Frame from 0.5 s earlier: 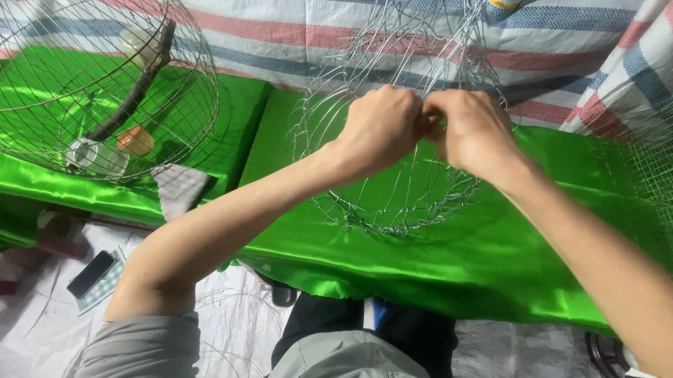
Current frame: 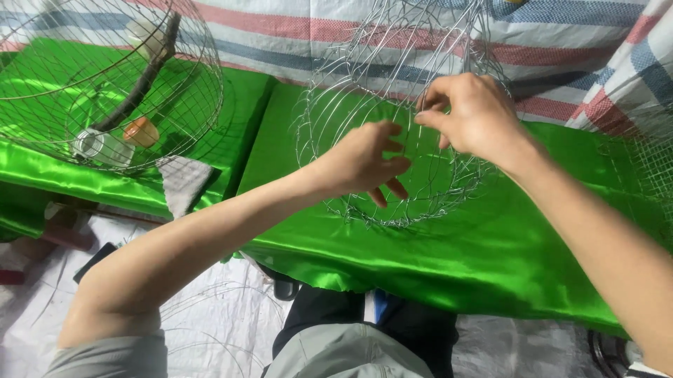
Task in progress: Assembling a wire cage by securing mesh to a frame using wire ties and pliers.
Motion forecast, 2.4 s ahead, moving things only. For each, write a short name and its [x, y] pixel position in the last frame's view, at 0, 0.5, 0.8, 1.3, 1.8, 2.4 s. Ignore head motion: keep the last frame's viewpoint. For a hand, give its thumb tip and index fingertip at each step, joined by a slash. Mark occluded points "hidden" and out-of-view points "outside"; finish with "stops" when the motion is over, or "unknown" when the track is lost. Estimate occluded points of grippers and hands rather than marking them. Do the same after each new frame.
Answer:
thin silver wire tie: [414, 124] [416, 126] [420, 116] [418, 107] [428, 110] [441, 110]
left hand: [410, 163]/[400, 133] [427, 169]/[405, 136] [430, 132]/[426, 119] [430, 122]/[416, 108] [425, 118]/[424, 112] [422, 119]/[424, 114]
right hand: [426, 120]/[428, 115] [422, 118]/[429, 117] [424, 116]/[432, 115] [431, 109]/[432, 106] [433, 88]/[431, 99] [479, 105]/[462, 96]

